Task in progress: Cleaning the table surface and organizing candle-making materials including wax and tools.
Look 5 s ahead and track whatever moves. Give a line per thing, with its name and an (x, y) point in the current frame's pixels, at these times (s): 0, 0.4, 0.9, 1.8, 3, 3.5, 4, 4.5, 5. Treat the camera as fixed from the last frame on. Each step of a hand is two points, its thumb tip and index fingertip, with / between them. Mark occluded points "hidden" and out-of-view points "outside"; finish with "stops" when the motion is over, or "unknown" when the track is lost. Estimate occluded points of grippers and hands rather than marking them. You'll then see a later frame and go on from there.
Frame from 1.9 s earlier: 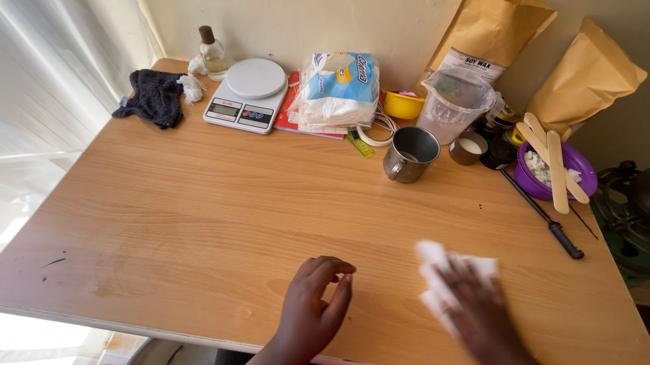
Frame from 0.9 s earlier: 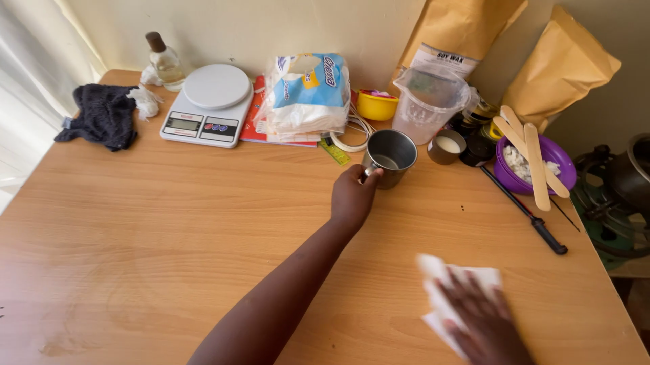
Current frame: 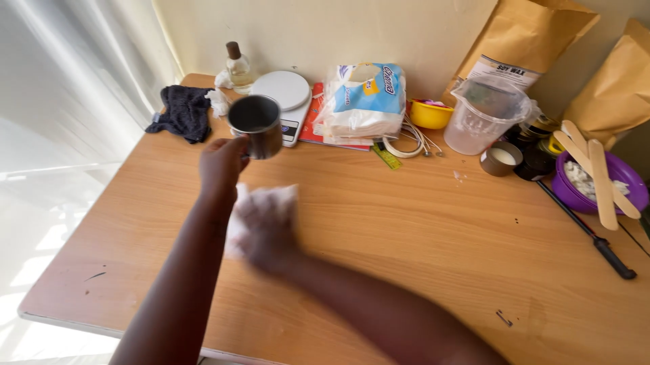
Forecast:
white paper napkin: (260, 218) (354, 292) (620, 348) hidden (403, 224) (171, 275) outside (428, 300) (413, 280)
metal mug: (256, 127) (325, 144) (349, 142) (335, 148) (313, 120) (315, 136) (351, 147) (356, 148) (356, 148)
left hand: (247, 138)/(243, 144) (311, 152)/(305, 161) (336, 152)/(331, 161) (319, 156)/(314, 159) (291, 132)/(288, 137) (289, 140)/(286, 142) (333, 151)/(326, 155) (381, 235)/(382, 247) (411, 300)/(392, 265)
right hand: (261, 223)/(266, 195) (330, 273)/(348, 305) (574, 335)/(597, 316) (322, 184)/(328, 153) (383, 235)/(393, 207) (235, 280)/(230, 254) (614, 353)/(613, 320) (404, 324)/(414, 278) (414, 317)/(461, 252)

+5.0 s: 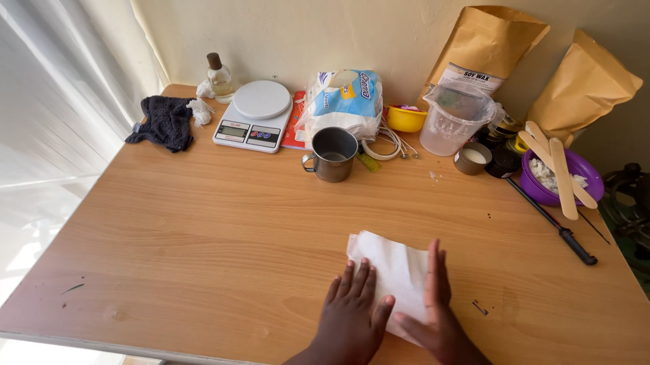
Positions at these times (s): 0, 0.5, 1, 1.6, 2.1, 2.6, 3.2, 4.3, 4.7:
white paper napkin: (391, 279) (346, 281) (196, 192) (195, 301) (167, 190) (109, 301) (290, 225) (200, 179) (194, 179)
left hand: (390, 299)/(372, 267) (407, 310)/(375, 255) (233, 207)/(224, 173) (230, 343)/(228, 284) (195, 189)/(194, 167) (145, 301)/(144, 263) (312, 243)/(319, 213) (218, 189)/(201, 159) (235, 178)/(213, 160)
right hand: (393, 314)/(434, 249) (460, 296)/(472, 246) (401, 289)/(409, 238) (360, 288)/(362, 241) (376, 292)/(367, 260) (371, 298)/(359, 271) (399, 302)/(386, 279) (367, 307)/(355, 293) (372, 296)/(359, 286)

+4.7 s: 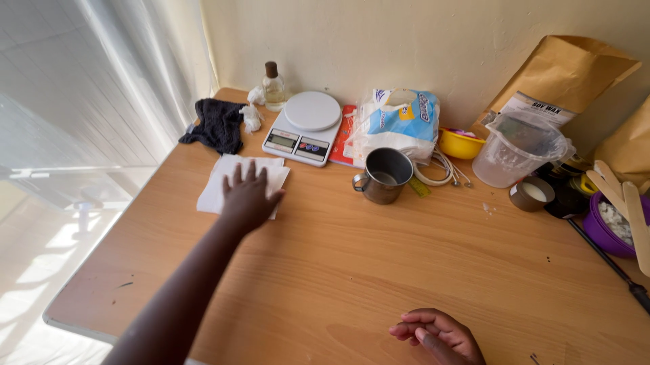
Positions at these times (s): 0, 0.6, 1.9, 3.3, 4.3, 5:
metal mug: (386, 175) (367, 170) (357, 166) stops
purple bowl of wax flakes: (619, 222) (619, 222) (619, 222) (644, 229) (475, 211) (346, 229)
wooden craft stick: (638, 225) (638, 225) (638, 225) outside (479, 223) (344, 231)
wooden craft stick: (616, 200) (616, 200) (616, 200) (648, 216) (473, 208) (344, 224)
wooden craft stick with waxy tip: (615, 185) (615, 185) (615, 185) (629, 185) (499, 188) (380, 215)
left hand: (284, 190)/(263, 169) (363, 177)/(348, 174) (415, 256)/(420, 251) (617, 200)/(625, 202) (433, 203)/(434, 196) (303, 208)/(313, 205)
right hand: (420, 332)/(405, 319) (452, 288)/(440, 281) (612, 262)/(613, 248) outside (514, 235)/(521, 212) (366, 277)/(387, 241)

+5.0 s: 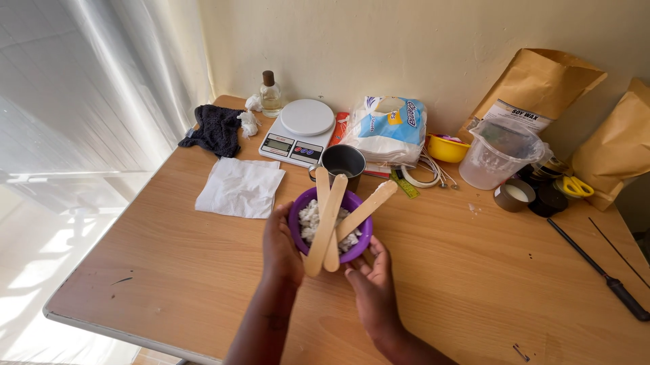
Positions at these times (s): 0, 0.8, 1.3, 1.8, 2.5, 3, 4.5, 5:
purple bowl of wax flakes: (330, 225) (296, 212) stops
wooden craft stick: (326, 225) (300, 207) (353, 200) (545, 229) (533, 219) (530, 221) (531, 225) (533, 231)
wooden craft stick: (326, 218) (304, 209) stops
wooden craft stick with waxy tip: (363, 212) (331, 206) stops
left hand: (288, 204)/(298, 201) (269, 238)/(253, 232) (325, 249)/(315, 249) (418, 226)/(410, 239) (399, 226)/(396, 226) (414, 258)/(408, 236) (406, 263)/(402, 235) (449, 234)/(450, 211)
right hand: (348, 271)/(369, 237) (333, 287)/(327, 260) (385, 291)/(386, 267) (561, 224)/(545, 220) (547, 213)/(528, 221) (542, 214)/(528, 225) (539, 208)/(526, 225) (531, 220)/(529, 230)

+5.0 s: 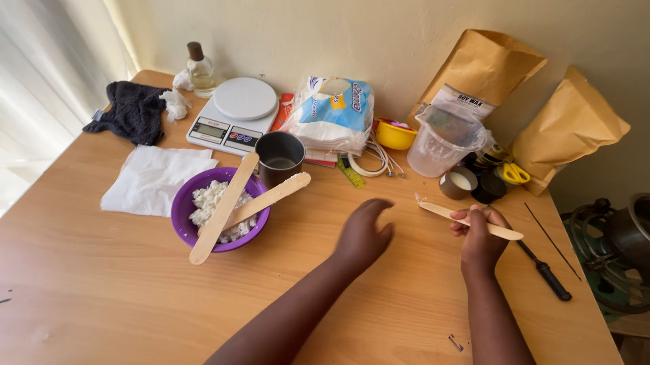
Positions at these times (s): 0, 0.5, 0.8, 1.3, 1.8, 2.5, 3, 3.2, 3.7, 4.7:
wooden craft stick: (470, 221) (468, 223) (462, 218) (464, 221) (458, 217) (456, 218) (458, 219) (461, 224) (463, 222) (470, 221)
left hand: (390, 226)/(392, 202) (441, 214)/(449, 210) (455, 222)/(460, 208) (464, 229)/(470, 224) (460, 223)/(465, 221) (461, 228)/(463, 221) (463, 230)/(466, 222) (465, 233)/(469, 227) (467, 230)/(471, 223) (470, 228)/(480, 221)
right hand: (470, 209)/(467, 220) (478, 204)/(471, 217) (487, 203)/(466, 227) (500, 209)/(469, 230) (488, 208)/(459, 228) (486, 208)/(458, 227) (486, 207)/(457, 226) (492, 207)/(463, 229) (489, 208)/(460, 228) (500, 207)/(471, 222)

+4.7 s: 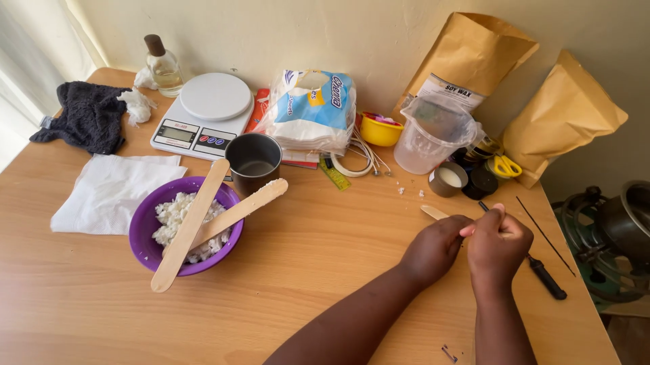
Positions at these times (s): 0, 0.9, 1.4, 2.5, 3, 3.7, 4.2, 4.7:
wooden craft stick: (463, 225) (450, 222) (441, 214) (467, 223) (454, 227) (440, 214) (449, 214) (471, 221)
left hand: (464, 231)/(474, 224) (452, 227)/(460, 223) (450, 222)/(456, 215) (466, 227)/(478, 220) (458, 219)/(464, 208) (451, 229)/(450, 211) (459, 228)/(461, 210) (459, 230)/(458, 211)
right hand: (496, 210)/(464, 227) (481, 208)/(453, 229) (475, 203)/(449, 225) (494, 209)/(463, 228) (477, 214)/(448, 234) (468, 211)/(444, 235) (479, 204)/(452, 226) (488, 206)/(462, 228)

